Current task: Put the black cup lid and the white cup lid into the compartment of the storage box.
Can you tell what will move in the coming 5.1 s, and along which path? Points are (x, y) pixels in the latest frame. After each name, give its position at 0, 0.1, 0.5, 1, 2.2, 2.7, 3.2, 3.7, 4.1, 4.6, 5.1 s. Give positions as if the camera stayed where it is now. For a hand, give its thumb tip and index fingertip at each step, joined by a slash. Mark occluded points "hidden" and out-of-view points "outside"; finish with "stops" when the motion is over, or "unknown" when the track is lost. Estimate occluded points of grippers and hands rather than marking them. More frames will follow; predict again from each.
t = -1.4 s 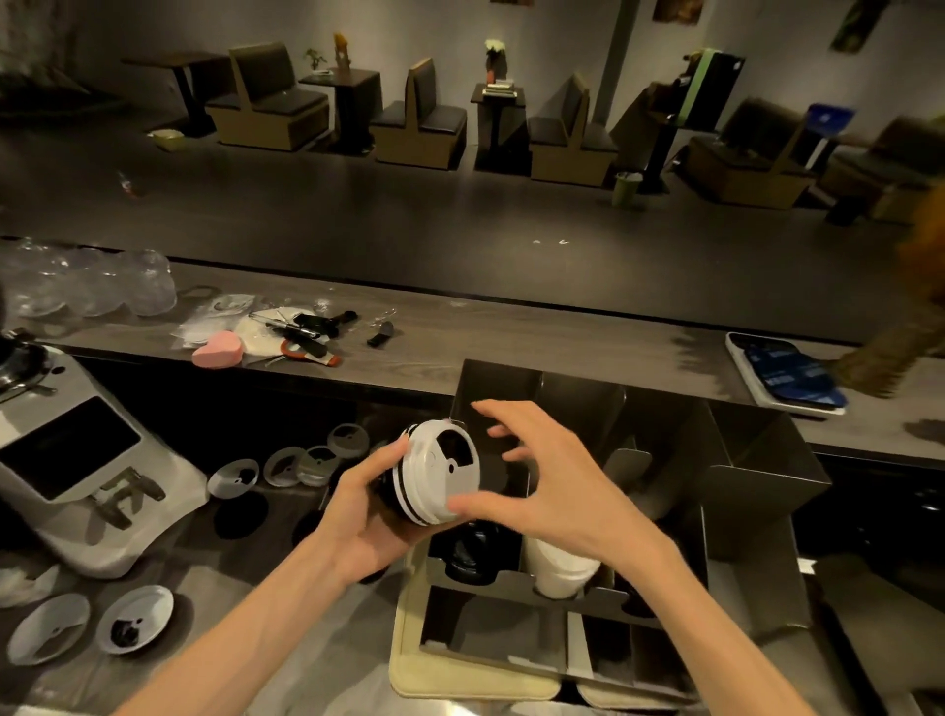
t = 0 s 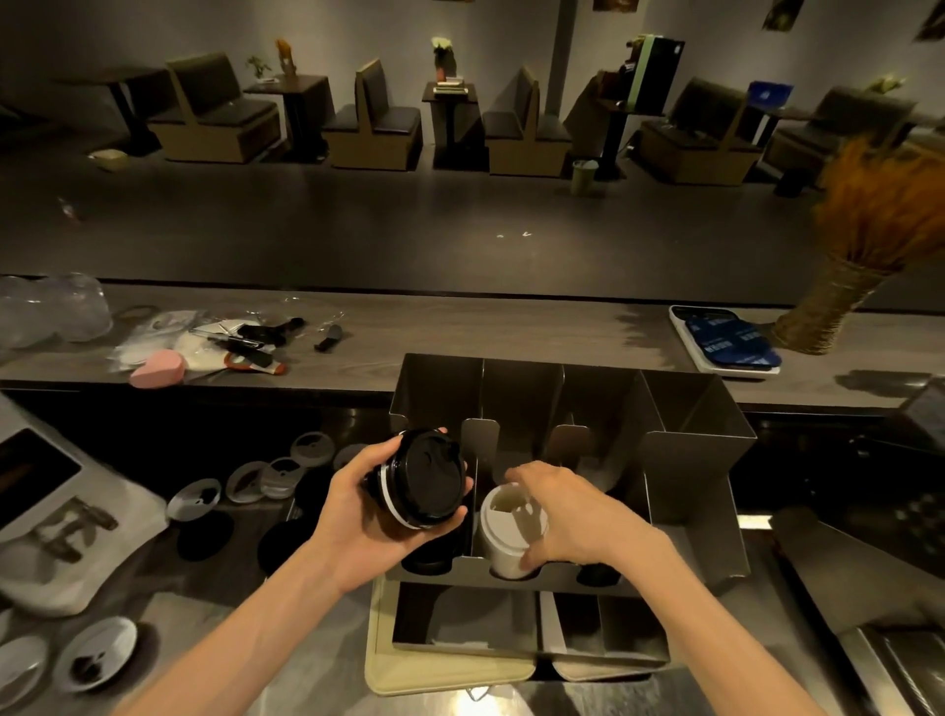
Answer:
stack of cup lids: (413, 481) (419, 479) (427, 474) (451, 481) (521, 508) (534, 499) (518, 491) (447, 488) (397, 475) (385, 478) (397, 477)
white cup lid: (512, 521) (514, 519) (506, 521) (523, 545) (523, 545) (523, 545) (523, 545) (523, 545) hidden hidden hidden
black cup lid: (428, 475) (434, 473) (442, 469) (493, 471) (605, 529) (597, 528) stops
white cup lid: hidden hidden hidden (457, 479) (548, 502) (558, 493) (550, 490) (544, 447) (509, 505) (510, 515) (509, 518)
black cup lid: hidden hidden hidden hidden hidden hidden hidden (454, 484) (404, 470) (391, 473) (403, 473)
left hand: (420, 449)/(450, 441) (424, 446)/(456, 437) (432, 441)/(465, 436) (465, 475)/(493, 454) (519, 461)/(562, 472) (529, 453)/(565, 465) (515, 442)/(545, 458) (442, 445)/(483, 448) (386, 430)/(432, 432) (375, 436)/(418, 435) (391, 434)/(432, 436)
right hand: (517, 559)/(503, 466) (509, 547)/(499, 461) (500, 543)/(507, 458) (470, 500)/(491, 422) (612, 559)/(595, 469) (594, 552)/(594, 483) (529, 553)/(534, 425) (517, 479)/(546, 403) (486, 522)/(513, 456) (494, 533)/(506, 466) (499, 544)/(503, 463)

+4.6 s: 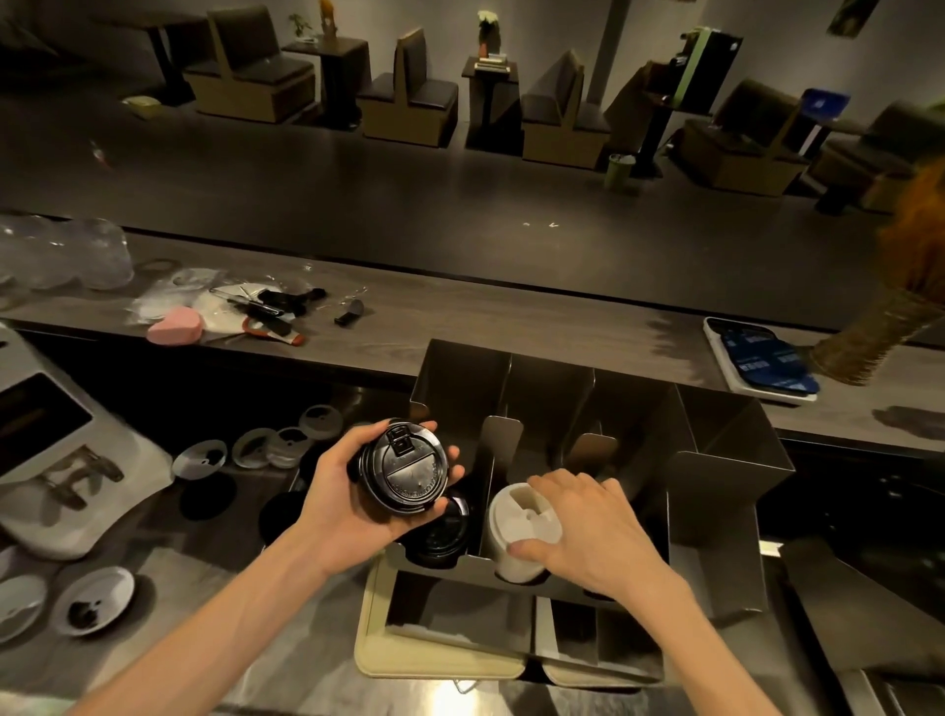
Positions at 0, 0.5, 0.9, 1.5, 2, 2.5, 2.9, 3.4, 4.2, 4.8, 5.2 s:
stack of cup lids: (400, 469) (412, 471) (408, 479) (397, 495) (395, 500) (355, 501) (297, 491) (295, 497) (314, 507) (322, 501) (334, 499)
black cup lid: (408, 465) (420, 466) (416, 473) (405, 488) (407, 496) (435, 452) (422, 517) (424, 516) stops
left hand: (395, 425)/(438, 428) (411, 425)/(452, 430) (409, 432)/(451, 438) (401, 446)/(445, 449) (400, 450)/(441, 453) (369, 451)/(407, 460) (307, 446)/(350, 449) (308, 452)/(350, 456) (327, 461)/(367, 468) (333, 452)/(374, 457) (342, 453)/(384, 460)
right hand: (505, 537)/(522, 468) (509, 549)/(520, 465) (514, 546)/(526, 471) (509, 529)/(523, 498) (459, 503)/(469, 452) (414, 482)/(446, 396) (396, 528)/(434, 466) (407, 534)/(428, 471) (428, 530)/(430, 479) (443, 509)/(455, 447) (430, 542)/(458, 489)

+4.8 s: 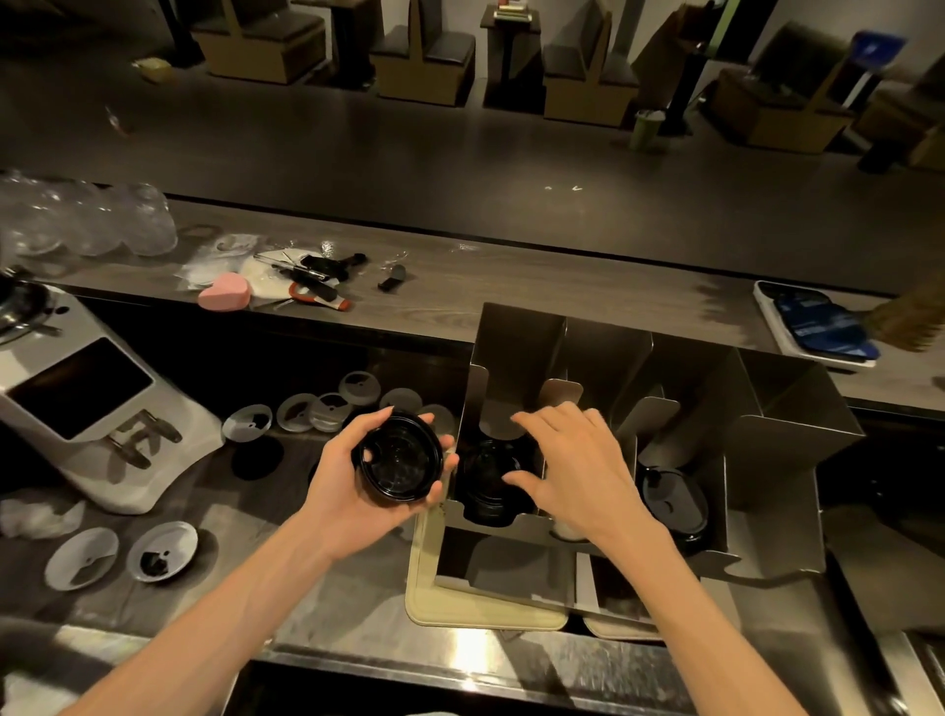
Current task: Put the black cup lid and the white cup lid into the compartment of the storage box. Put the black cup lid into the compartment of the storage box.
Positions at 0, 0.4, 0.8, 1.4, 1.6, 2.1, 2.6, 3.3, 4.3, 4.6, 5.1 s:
stack of cup lids: (399, 459) (408, 458) (406, 459) (441, 457) (493, 460) (605, 439) (729, 493) (674, 500) (668, 507) stops
left hand: (401, 413)/(437, 419) (409, 414)/(446, 422) (408, 417)/(442, 424) (438, 404)/(472, 419) (482, 395)/(519, 423) (586, 457)/(593, 426) (718, 561)/(737, 527) (624, 473)/(637, 459) (508, 431)/(523, 416) (367, 453)/(380, 436) (211, 581)/(228, 561)
right hand: (503, 470)/(512, 410) (490, 501)/(514, 451) (472, 499)/(507, 459) (469, 465)/(482, 406) (462, 503)/(483, 396) (652, 438)/(637, 404) (704, 520)/(717, 447) (658, 515)/(667, 448) (564, 451)/(563, 411) (413, 460)/(413, 425) (303, 523)/(306, 511)

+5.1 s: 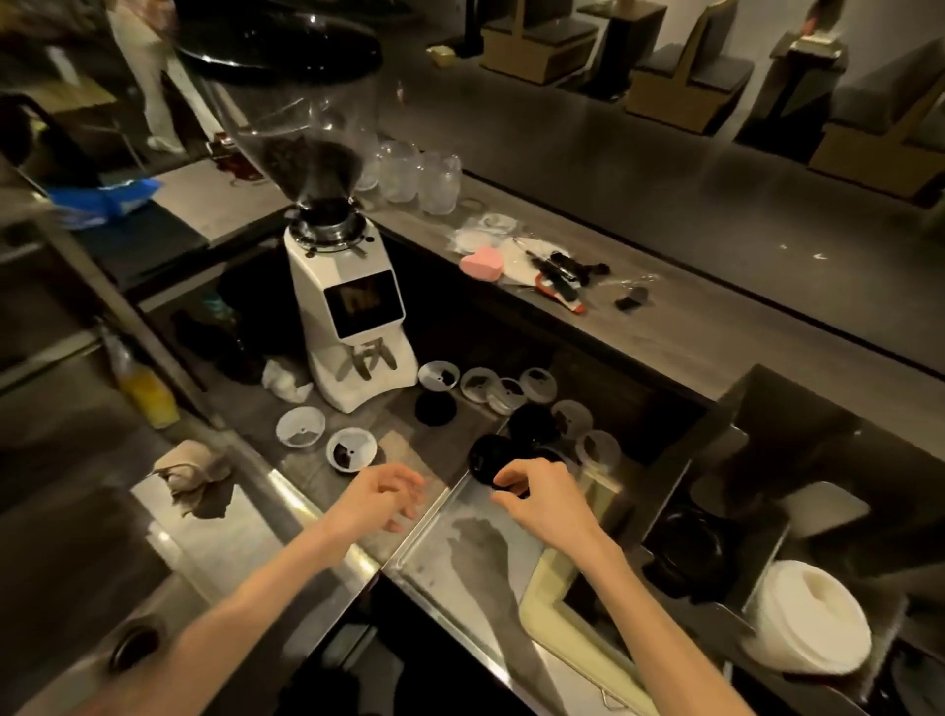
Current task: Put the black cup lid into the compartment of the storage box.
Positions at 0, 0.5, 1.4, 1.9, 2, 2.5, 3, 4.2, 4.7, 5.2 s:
black cup lid: hidden (535, 461) (518, 492) (509, 503) (505, 499) (502, 472) (506, 439) (738, 482) (749, 544) (685, 537)
black cup lid: hidden hidden hidden hidden hidden hidden hidden hidden (670, 428) (648, 445)
stack of black cup lids: (492, 459) (492, 459) (473, 494) (461, 499) (461, 497) (451, 479) (482, 435) (679, 452) (641, 427) (622, 447)
left hand: (404, 502)/(421, 493) (411, 520)/(423, 516) (459, 521)/(476, 468) (468, 527)/(454, 483) (474, 524)/(457, 484) (462, 464)/(469, 474) (489, 405)/(520, 413) (750, 441)/(752, 446) (703, 422)/(694, 399) (676, 432)/(682, 419)
right hand: (489, 493)/(491, 483) (483, 493)/(507, 470) (498, 533)/(489, 504) (505, 518)/(520, 490) (490, 517)/(517, 489) (479, 487)/(507, 461) (487, 451)/(503, 425) (713, 516)/(764, 426) (720, 567)/(764, 487) (675, 558)/(704, 495)

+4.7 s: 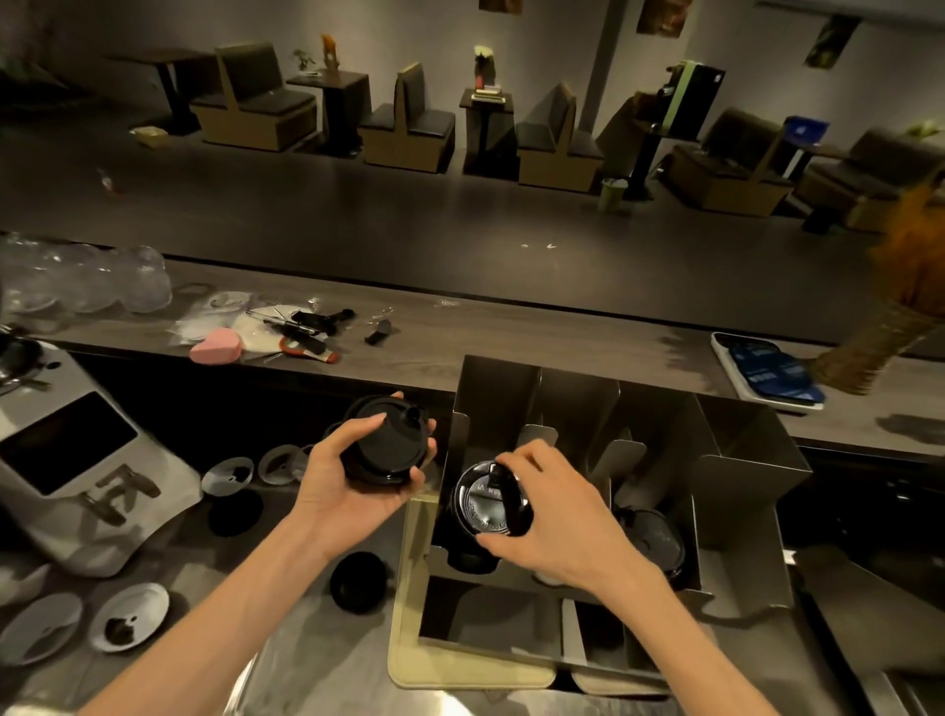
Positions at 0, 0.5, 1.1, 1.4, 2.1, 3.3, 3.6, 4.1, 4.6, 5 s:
black cup lid: (492, 500) (469, 517) (464, 523) (488, 526) (488, 526) (488, 526) (488, 526) (488, 526) (488, 526) hidden
black cup lid: (391, 438) (378, 461) (380, 486) (439, 471) (644, 470) (648, 541) (645, 543) (650, 551) (655, 559) (655, 559)
black cup lid: hidden hidden hidden hidden (546, 481) (560, 502) (567, 504) (591, 509) (535, 468) (468, 516)
stack of black cup lids: (382, 446) (369, 471) (370, 493) (410, 473) (547, 485) (572, 508) (577, 507) (586, 510) (441, 499) (377, 506)
left hand: (396, 426)/(415, 404) (383, 443)/(408, 425) (376, 450)/(412, 444) (427, 469)/(458, 452) (583, 505)/(584, 460) (603, 503)/(599, 466) (594, 467)/(604, 460) (626, 495)/(612, 475) (454, 453)/(471, 466) (376, 446)/(407, 468)
right hand: (474, 532)/(490, 449) (464, 540)/(472, 474) (459, 542)/(466, 466) (423, 505)/(443, 419) (635, 500)/(647, 421) (639, 560)/(631, 484) (632, 562)/(624, 489) (590, 550)/(595, 459) (524, 502)/(539, 421) (458, 538)/(460, 457)

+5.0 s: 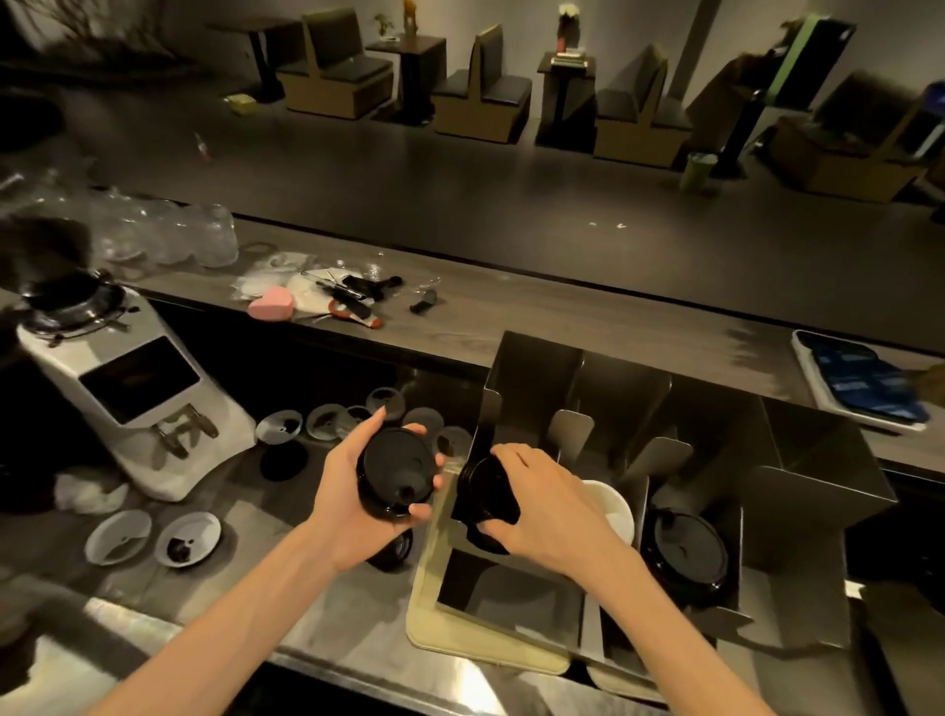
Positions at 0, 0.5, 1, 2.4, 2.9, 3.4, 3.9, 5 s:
stack of black cup lids: (397, 472) (379, 478) (385, 476) (679, 516) (861, 601) outside (926, 607) (746, 594)
left hand: (402, 414)/(431, 439) (393, 427)/(420, 448) (397, 429)/(426, 448) (675, 518)/(672, 483) (818, 587)/(800, 532) (857, 612)/(881, 590) (801, 558)/(826, 565) (674, 515)/(680, 508)
right hand: (477, 515)/(488, 435) (482, 515)/(490, 449) (486, 520)/(471, 449) (651, 562)/(689, 456) (817, 644)/(849, 531) (895, 667)/(942, 575) (868, 631)/(899, 544) (751, 611)/(750, 567)

